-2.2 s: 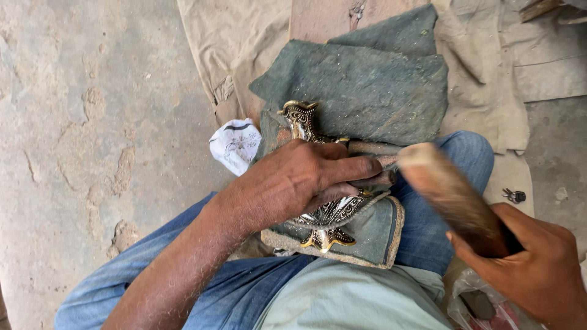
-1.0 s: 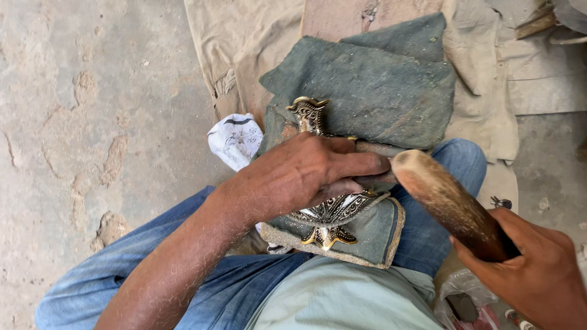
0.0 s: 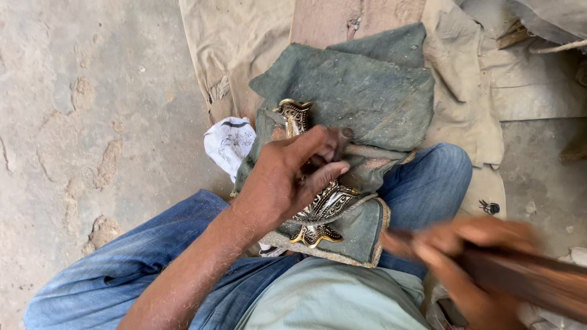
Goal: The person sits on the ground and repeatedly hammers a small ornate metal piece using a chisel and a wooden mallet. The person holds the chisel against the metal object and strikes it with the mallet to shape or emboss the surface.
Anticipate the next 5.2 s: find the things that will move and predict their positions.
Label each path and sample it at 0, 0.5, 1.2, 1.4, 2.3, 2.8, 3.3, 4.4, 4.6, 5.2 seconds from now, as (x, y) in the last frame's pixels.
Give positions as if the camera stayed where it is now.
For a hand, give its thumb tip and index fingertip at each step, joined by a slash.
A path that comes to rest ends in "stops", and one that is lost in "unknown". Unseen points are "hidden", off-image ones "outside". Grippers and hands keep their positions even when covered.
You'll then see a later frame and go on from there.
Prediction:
wooden mallet stick: (514, 273) (460, 121) (428, 132) (426, 137) (501, 150) (494, 142) (423, 173) (457, 146) (514, 185) (459, 156)
small metal chisel: (336, 148) (332, 139) (337, 144) (340, 142) (346, 138) (356, 149) (360, 150) (360, 147) (363, 141) (337, 148)
left hand: (345, 172)/(333, 150) (341, 160)/(334, 130) (338, 162)/(338, 129) (340, 161)/(341, 129) (343, 161)/(343, 138) (354, 168)/(364, 137) (355, 169)/(368, 136) (356, 162)/(372, 136) (355, 161)/(366, 133) (339, 170)/(338, 143)
right hand: (416, 250)/(425, 235) (488, 158)/(492, 132) (474, 162)/(474, 126) (474, 170)/(471, 134) (464, 164)/(474, 169) (440, 192)/(453, 180) (444, 201)/(455, 180) (456, 188)/(470, 170) (462, 184)/(481, 173) (451, 191)/(468, 176)

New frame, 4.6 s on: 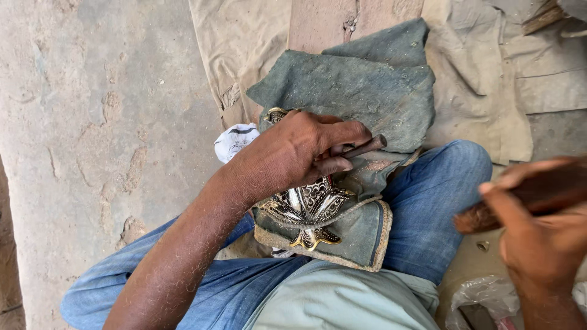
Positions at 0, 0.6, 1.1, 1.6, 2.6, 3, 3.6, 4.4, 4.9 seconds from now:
wooden mallet stick: (541, 192) (473, 161) (448, 178) (539, 207) (546, 233) (487, 210) (373, 212) (501, 167) hidden
small metal chisel: (360, 149) (330, 158) (345, 179) (338, 175) (343, 181) (253, 83) (259, 91) (297, 146) (310, 136)
left hand: (351, 170)/(363, 141) (333, 181)/(331, 153) (341, 195)/(355, 167) (334, 194)/(342, 166) (337, 195)/(360, 170) (261, 100)/(256, 93) (270, 101)/(275, 92) (307, 170)/(307, 153) (316, 162)/(318, 134)
right hand: (480, 191)/(500, 179) (465, 199)/(483, 183) (468, 215)/(478, 197) (460, 219)/(482, 207) (454, 215)/(472, 216) (420, 249)/(430, 233) (366, 265)/(362, 229) (449, 205)/(468, 178) (424, 179)/(441, 154)

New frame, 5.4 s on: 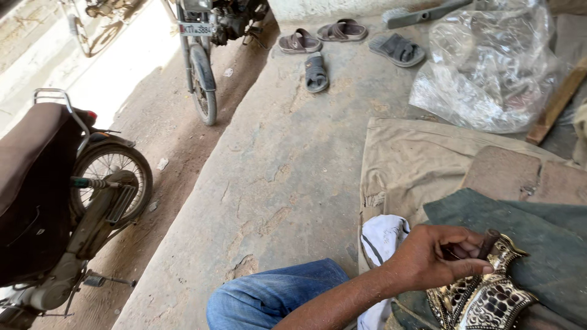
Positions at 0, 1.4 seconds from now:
small metal chisel: (487, 248) (522, 275)
left hand: (483, 271)/(480, 253) (515, 289)/(537, 264)
right hand: (527, 308)/(548, 289) outside

